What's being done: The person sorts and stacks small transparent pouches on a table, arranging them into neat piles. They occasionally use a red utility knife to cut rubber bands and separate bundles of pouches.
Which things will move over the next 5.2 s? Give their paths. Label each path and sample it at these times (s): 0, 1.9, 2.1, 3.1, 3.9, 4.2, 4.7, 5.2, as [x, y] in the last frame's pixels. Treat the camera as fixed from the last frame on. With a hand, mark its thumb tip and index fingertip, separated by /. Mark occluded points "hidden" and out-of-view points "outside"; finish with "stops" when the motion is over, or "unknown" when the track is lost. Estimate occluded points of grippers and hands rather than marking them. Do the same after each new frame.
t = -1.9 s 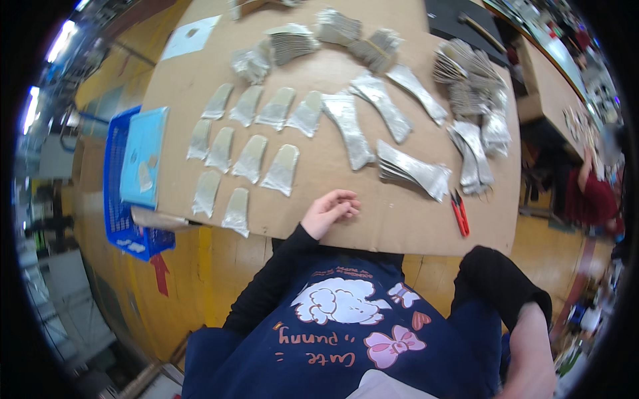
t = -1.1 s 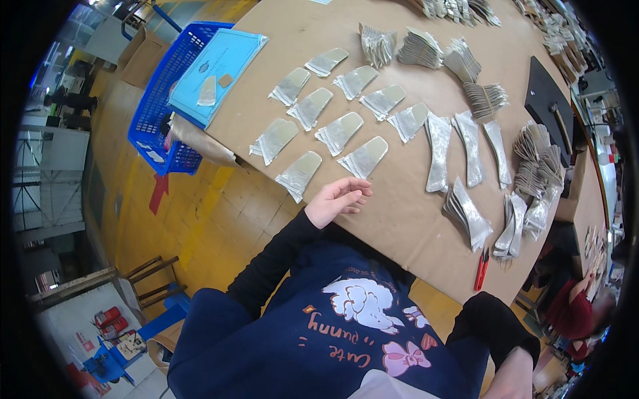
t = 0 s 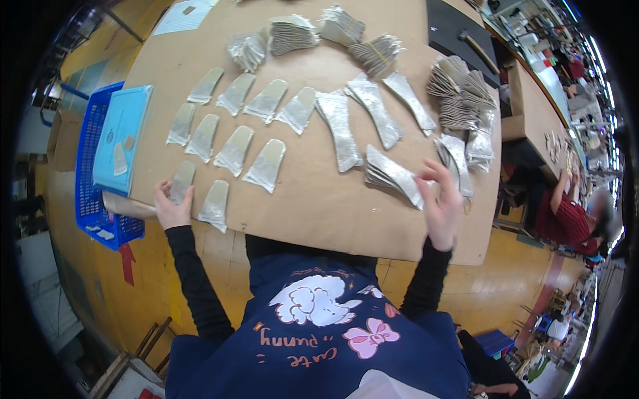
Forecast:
short tapered pouch: [182, 183] [318, 219] [320, 217] [314, 217] [321, 222] [320, 220] [318, 214] [323, 222]
long flared silvery pouch: [395, 174] [351, 223] [353, 217] [351, 222] [351, 236] [345, 240] [350, 250] [355, 246]
left hand: [188, 188]/[165, 180] [317, 223]/[308, 208] [317, 219]/[308, 204] [312, 220]/[310, 205] [318, 222]/[321, 215] [318, 230]/[321, 220] [319, 232]/[321, 223] [319, 226]/[318, 223]
right hand: [417, 191]/[427, 168] [359, 223]/[361, 220] [359, 218]/[360, 214] [356, 220]/[357, 212] [351, 222]/[342, 236] [347, 232]/[339, 245] [348, 241]/[346, 252] [354, 242]/[356, 246]

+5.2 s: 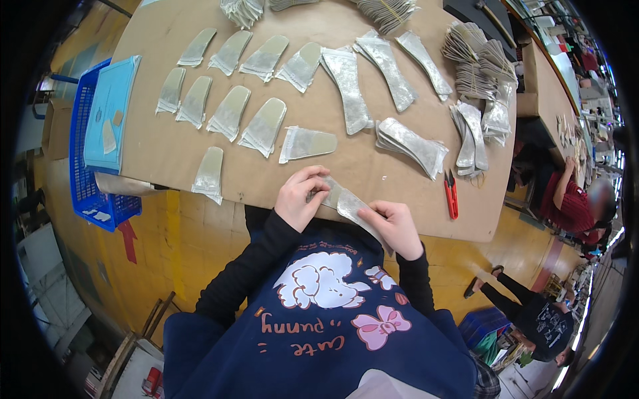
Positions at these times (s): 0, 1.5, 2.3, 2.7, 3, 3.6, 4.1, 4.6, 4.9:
short tapered pouch: [308, 144] [308, 144] [333, 161] [315, 155] [315, 156] [332, 160] [316, 157] hidden hidden
long flared silvery pouch: [363, 216] [348, 206] [356, 213] [356, 213] [356, 213] [356, 213] [368, 223] [278, 153] [324, 148]
long flared silvery pouch: [412, 146] [412, 146] [378, 159] [352, 167] [349, 165] [365, 169] [359, 166] [379, 142] [323, 134]
left hand: [324, 194]/[323, 191] [330, 193]/[326, 182] [321, 173]/[332, 140] [316, 162]/[321, 126] [317, 161]/[321, 129] [320, 168]/[336, 158] [357, 221]/[378, 201] [283, 160]/[284, 149] [323, 168]/[327, 154]
right hand: [361, 212]/[363, 216] [350, 206]/[360, 211] [382, 176]/[387, 152] [363, 167]/[359, 158] [360, 164]/[357, 156] [424, 159]/[421, 147] [394, 176]/[391, 160] [380, 179]/[382, 168] [339, 178]/[343, 170]

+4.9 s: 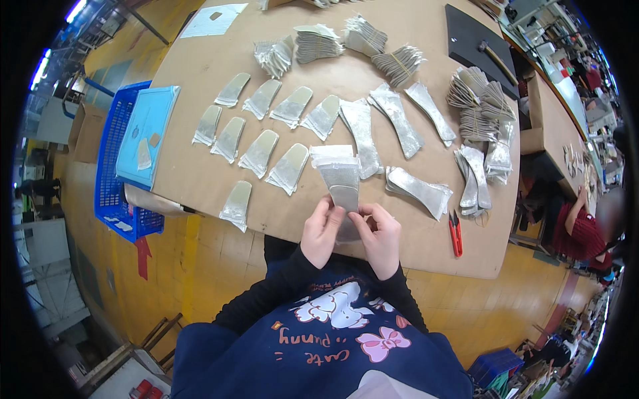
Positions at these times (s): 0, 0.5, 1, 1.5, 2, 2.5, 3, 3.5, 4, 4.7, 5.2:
long flared silvery pouch: [339, 190] [173, 168] [177, 159] [170, 163] stops
long flared silvery pouch: [339, 178] [174, 163] [178, 155] [172, 159] stops
bunch of long silvery pouches: [418, 191] [418, 191] [418, 191] [418, 191] [418, 191] [415, 186] [364, 226] [365, 225] [366, 225] [364, 225] [386, 223]
left hand: [338, 207]/[343, 195] [173, 175]/[174, 172] [169, 174]/[174, 170] [142, 195]/[140, 188] [141, 190]/[137, 183] [149, 196]/[143, 190] [210, 183]/[212, 176] [234, 160]/[228, 147] [211, 151]/[199, 146] [258, 160]/[266, 141] [233, 94]/[223, 94]
right hand: [351, 216]/[356, 209] [511, 350]/[525, 337] [517, 396]/outside unknown

